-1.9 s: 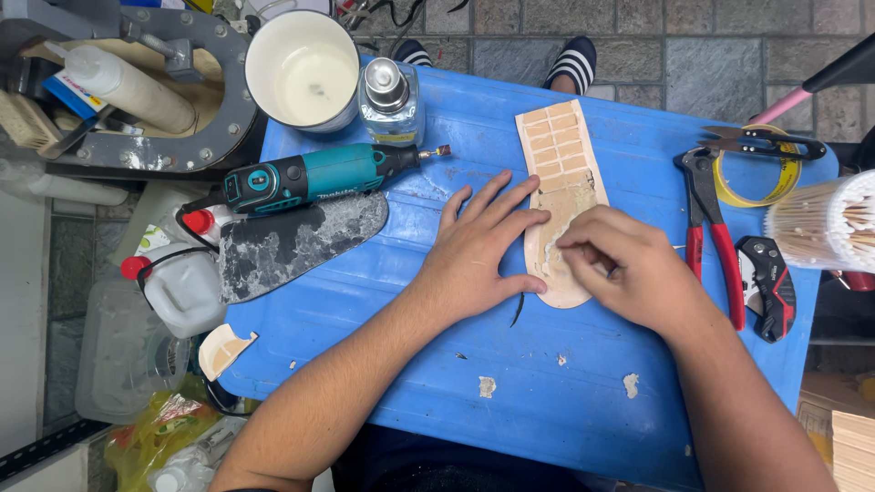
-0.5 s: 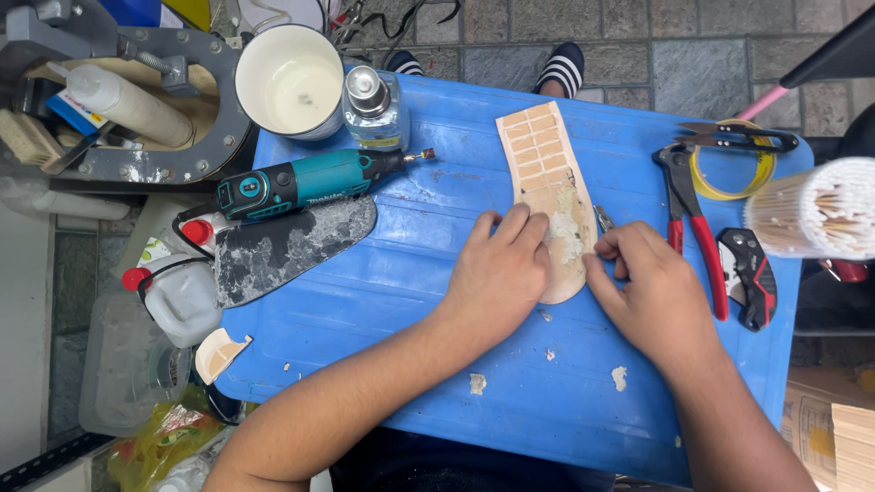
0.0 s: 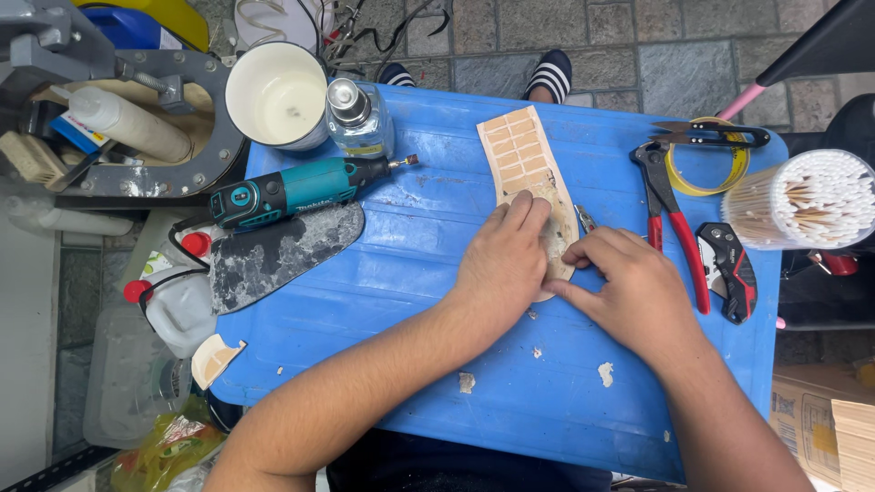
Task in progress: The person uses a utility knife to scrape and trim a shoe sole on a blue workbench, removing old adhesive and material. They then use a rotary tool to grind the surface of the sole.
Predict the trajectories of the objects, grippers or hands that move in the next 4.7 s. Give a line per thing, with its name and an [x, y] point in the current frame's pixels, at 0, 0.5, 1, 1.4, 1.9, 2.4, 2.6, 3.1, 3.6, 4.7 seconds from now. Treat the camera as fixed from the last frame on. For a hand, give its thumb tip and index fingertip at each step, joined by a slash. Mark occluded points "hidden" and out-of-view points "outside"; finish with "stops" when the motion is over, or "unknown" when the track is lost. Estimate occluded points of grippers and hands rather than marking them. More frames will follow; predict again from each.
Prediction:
beige shoe sole: [533, 184] [541, 197] [548, 209] [516, 231] stops
slim utility knife: [587, 221] [587, 221] [604, 237] [594, 244] [583, 242] [574, 247] [573, 248] [570, 255] [574, 259] [578, 273]
left hand: [534, 270]/[525, 242] [513, 230]/[536, 209] [532, 217]/[553, 188] [536, 203]/[552, 194] [538, 209]/[546, 192] [545, 206]/[543, 190] stops
right hand: [552, 288]/[574, 260] [584, 246]/[601, 235] [592, 242]/[605, 223] [574, 245]/[569, 215] [562, 237]/[562, 222] [551, 242]/[559, 234] [552, 243]/[556, 234] [555, 256]/[556, 243] [559, 259]/[562, 247] [562, 271]/[567, 264]

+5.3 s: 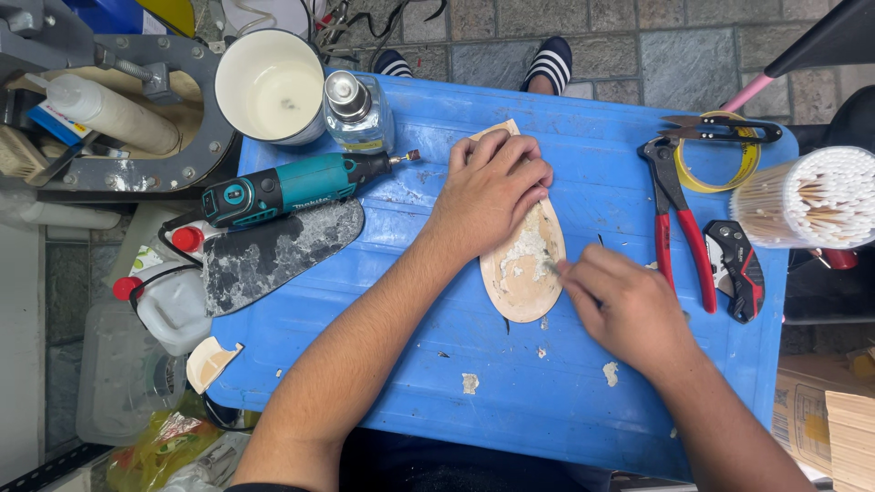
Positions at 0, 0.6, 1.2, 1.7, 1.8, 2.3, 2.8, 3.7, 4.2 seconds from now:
beige shoe sole: [522, 239] [507, 212] [452, 242] [463, 276] [462, 278] [485, 261] [485, 261] [485, 261] [480, 275]
slim utility knife: [563, 275] [644, 250] [632, 239] [623, 229] stops
teal rotary tool: [302, 184] [302, 184] [302, 184] [345, 190] [345, 207] [556, 249] [614, 252] [650, 249] [643, 248]
left hand: [546, 197]/[542, 184] [541, 274]/[538, 261] [516, 262]/[500, 243] [330, 241]/[295, 192] [335, 256]/[294, 207] [536, 321]/[510, 266] [600, 403]/[624, 384] [563, 291]/[533, 271] [528, 230]/[530, 130]
right hand: [561, 281]/[563, 269] [631, 240]/[646, 223] [573, 257]/[579, 238] [511, 319]/[507, 294] [510, 316]/[506, 297] [576, 272]/[535, 240] [651, 226]/[581, 205] [678, 233]/[667, 186] [630, 234]/[642, 184]

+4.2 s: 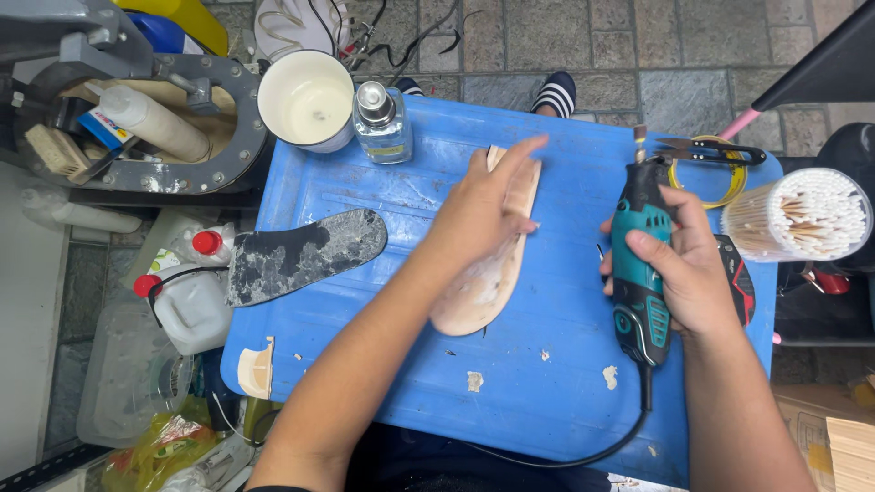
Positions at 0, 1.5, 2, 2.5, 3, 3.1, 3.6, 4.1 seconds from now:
beige shoe sole: [495, 253] [415, 272] stops
teal rotary tool: [641, 257] [592, 286] [590, 285] stops
left hand: [534, 232]/[539, 139] [481, 225]/[501, 197] stops
right hand: [630, 236]/[641, 192] [548, 302]/[545, 232] [545, 300]/[545, 228] [544, 302]/[541, 231] [545, 302]/[542, 232] [546, 303]/[541, 232] stops

